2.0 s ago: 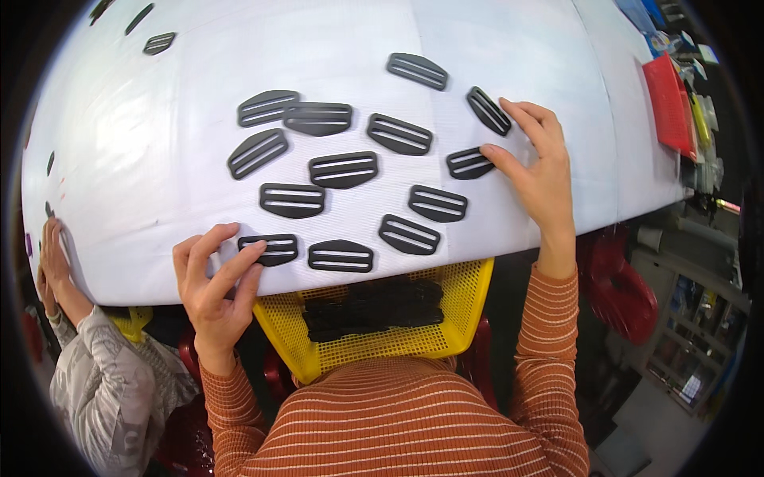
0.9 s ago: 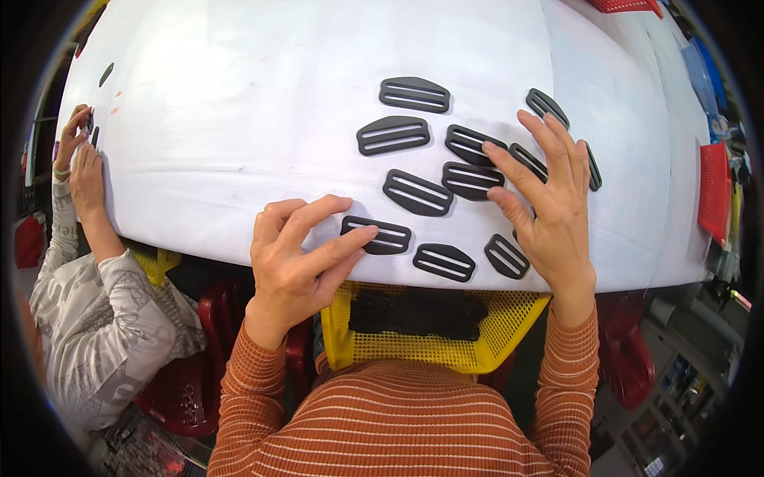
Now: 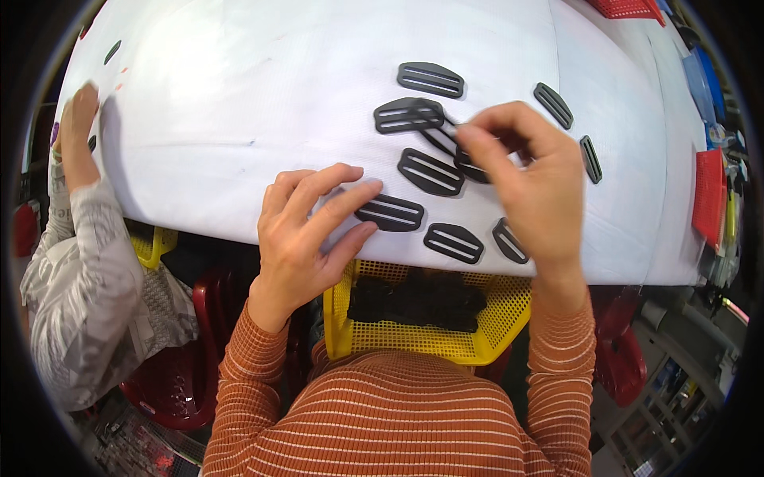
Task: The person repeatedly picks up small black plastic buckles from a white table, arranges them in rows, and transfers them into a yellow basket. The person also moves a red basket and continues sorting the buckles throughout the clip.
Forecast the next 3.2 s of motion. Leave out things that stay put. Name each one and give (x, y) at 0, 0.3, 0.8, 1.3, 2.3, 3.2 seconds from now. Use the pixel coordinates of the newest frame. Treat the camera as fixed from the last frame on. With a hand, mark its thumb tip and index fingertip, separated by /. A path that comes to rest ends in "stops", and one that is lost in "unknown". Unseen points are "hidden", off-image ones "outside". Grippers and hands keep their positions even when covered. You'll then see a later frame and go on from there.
black plastic buckle: (444, 134) (349, 157) (351, 154) (348, 153) (345, 149) (350, 144)
black plastic buckle: (590, 160) (590, 160) (590, 160) (590, 160) (590, 160) (570, 143)
left hand: (352, 222)/(368, 183) (327, 190)/(312, 140) (350, 185)/(340, 122) (350, 184)/(332, 122) (351, 181)/(330, 115) (388, 246)/(360, 95)
right hand: (458, 131)/(467, 132) (394, 163)/(393, 139) (361, 173)/(358, 136) (369, 169)/(356, 140) (444, 188)/(431, 152) (515, 236)/(568, 152)

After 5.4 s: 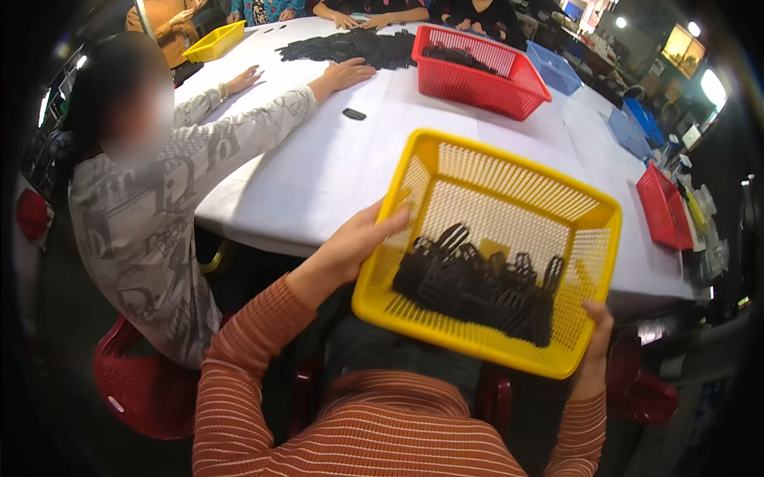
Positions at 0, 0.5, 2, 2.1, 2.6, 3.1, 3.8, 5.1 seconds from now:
yellow plastic basket: (492, 253) (555, 38) (499, 106) (472, 53) stops
heap of black plastic buckles: (352, 49) (352, 49) (352, 49) (352, 49) (352, 49) (346, 69) (340, 66) (319, 85)
left hand: (398, 225)/(408, 202) (415, 147)/(424, 159) (432, 144)/(436, 146) (431, 147)/(435, 149) (345, 94)/(349, 93) (324, 91)/(329, 88) (315, 90)/(308, 80) (304, 56)/(300, 55)
right hand: (584, 307)/(567, 284) (606, 47)/(620, 47) (524, 87)/(526, 60) (414, 59)/(406, 45) (367, 51)/(371, 50) (359, 37)/(370, 38) (329, 67)/(338, 64) (322, 56)/(334, 49)

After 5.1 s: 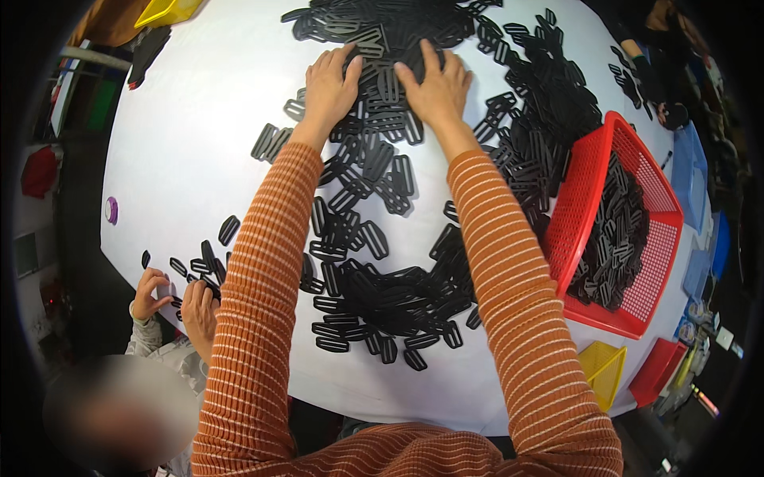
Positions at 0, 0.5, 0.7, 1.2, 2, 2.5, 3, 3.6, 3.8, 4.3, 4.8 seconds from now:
yellow plastic basket: (600, 373) (600, 373) (600, 373) (600, 373) (600, 373) (583, 377) (596, 369) (430, 444) (431, 430) (429, 442) (429, 442)
heap of black plastic buckles: (382, 179) (388, 274) (396, 284) (425, 262) (401, 296) (409, 269) (421, 312) (431, 279) (431, 279) (431, 279) (434, 340)
left hand: (356, 59)/(348, 45) (338, 199)/(343, 187) (408, 134)/(412, 123) (515, 136)/(518, 115) (488, 282)/(497, 273) (506, 279)/(516, 243) (492, 395)/(507, 382) (383, 437)/(385, 418) (385, 425)/(386, 406) (418, 411)/(421, 408) (417, 410)/(420, 404)
right hand: (397, 67)/(425, 42) (375, 235)/(383, 200) (484, 194)/(521, 172) (493, 175)/(521, 156) (469, 375)/(470, 364) (606, 397)/(623, 396) (593, 411)/(604, 403) (474, 441)/(488, 432) (475, 427)/(489, 417) (549, 332)/(567, 312) (479, 369)/(486, 350)

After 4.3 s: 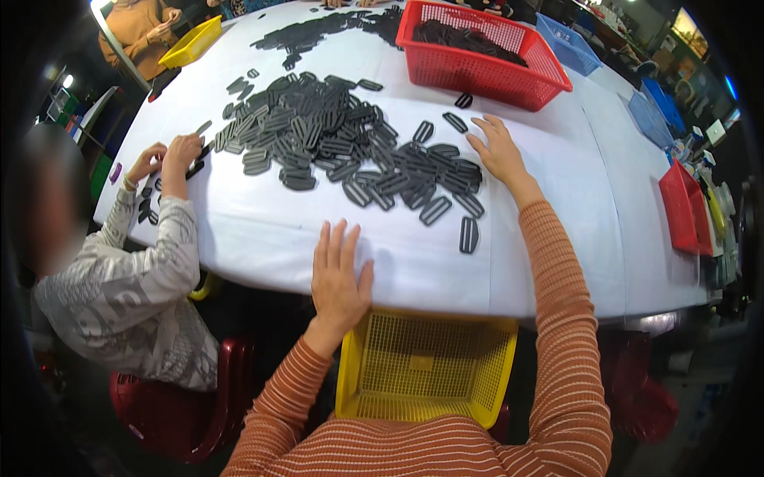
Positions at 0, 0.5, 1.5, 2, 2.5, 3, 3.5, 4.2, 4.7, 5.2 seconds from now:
heap of black plastic buckles: (340, 137) (347, 156) (309, 161) stops
black plastic buckle: hidden hidden (423, 285) (443, 293) stops
black plastic buckle: hidden hidden (415, 262) (402, 274) stops
black plastic buckle: hidden hidden (449, 247) (444, 266) (443, 269) (460, 272) stops
black plastic buckle: hidden hidden (441, 234) (441, 234) (441, 234) (443, 236) (440, 255) stops
black plastic buckle: hidden hidden (389, 221) (389, 221) (389, 221) (389, 221) (396, 254) (387, 241) stops
black plastic buckle: hidden hidden (356, 198) (356, 198) (356, 198) (356, 198) (356, 198) (349, 226) (349, 223) (347, 232)
black plastic buckle: hidden hidden (436, 213) (436, 213) (436, 213) (436, 213) (433, 212) (405, 208) (374, 214) (378, 217)
left hand: (362, 266)/(353, 230) (363, 268)/(354, 233) (386, 278)/(403, 255) (389, 289)/(402, 264) (389, 294)/(396, 257) (383, 263)/(393, 233) (380, 267)/(392, 249) (350, 241)/(349, 210) (350, 233)/(342, 217) (345, 252)/(344, 232)
right hand: (470, 137)/(476, 119) (418, 192)/(413, 168) (441, 304)/(438, 284) (461, 284)/(455, 264) (456, 281)/(456, 261) (455, 255)/(455, 237) (446, 225)/(443, 210) (408, 226)/(409, 203) (394, 212)/(399, 211) (417, 226)/(421, 212)

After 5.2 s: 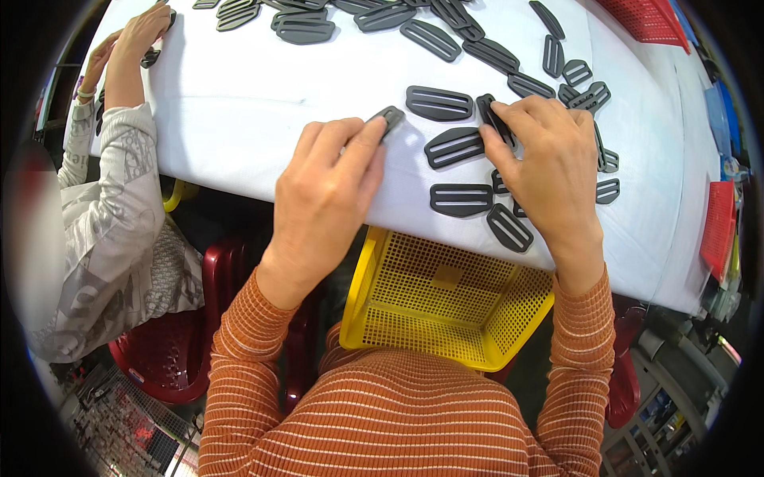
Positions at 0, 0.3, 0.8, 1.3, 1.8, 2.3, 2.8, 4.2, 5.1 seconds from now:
black plastic buckle: (384, 123) (350, 131) stops
black plastic buckle: (439, 103) (439, 103) (439, 103) (435, 112) (414, 114) stops
black plastic buckle: (431, 39) (431, 39) (434, 49) (410, 58) stops
black plastic buckle: hidden hidden hidden hidden (583, 182) (583, 179) (581, 222) (579, 232) (579, 232)
left hand: (374, 151)/(376, 119) (337, 108)/(349, 78) (429, 61)/(434, 34) (428, 133)/(442, 95) (420, 220)/(447, 192) (389, 199)/(419, 170) (536, 166)/(565, 150) (561, 116)/(570, 104) (548, 105)/(555, 92)
right hand: (492, 127)/(499, 106) (508, 87)/(505, 72) (525, 43)/(522, 36) (498, 122)/(494, 98) (523, 243)/(530, 222) (570, 195)/(586, 169) (572, 226)/(584, 214) (617, 151)/(615, 132) (600, 110)/(595, 95)

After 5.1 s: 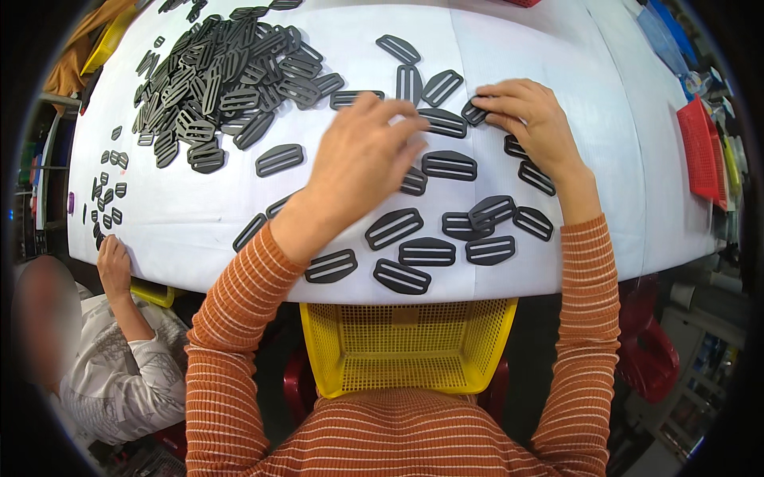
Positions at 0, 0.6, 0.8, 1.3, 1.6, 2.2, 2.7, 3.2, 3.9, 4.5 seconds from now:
black plastic buckle: (402, 277) (402, 277) (402, 277) (402, 277) (402, 277) (402, 277) (402, 277) (404, 275) (407, 279) (393, 299)
black plastic buckle: (331, 266) (331, 266) (331, 266) (331, 266) (331, 266) (331, 266) (331, 266) (337, 271) (335, 278) (339, 286)
black plastic buckle: (398, 49) (398, 49) (398, 49) (412, 68) (431, 76) (431, 76) (431, 76) (431, 76) hidden hidden
black plastic buckle: (476, 110) (457, 104) (475, 107) stops
left hand: (414, 142)/(419, 123) (398, 112)/(402, 93) (396, 104)/(401, 88) (348, 112)/(347, 90) (353, 115)/(350, 97) (248, 110)/(249, 93) (273, 292)/(273, 278) (336, 285)/(333, 258) (284, 277)/(279, 257) (321, 278)/(317, 266)
right hand: (489, 110)/(477, 98) (472, 107)/(461, 90) (473, 86)/(473, 70) (427, 62)/(427, 60) (455, 62)/(444, 56) (466, 123)/(425, 116) (449, 225)/(427, 209) (415, 292)/(416, 268) (419, 303)/(419, 279) (430, 283)/(428, 264)

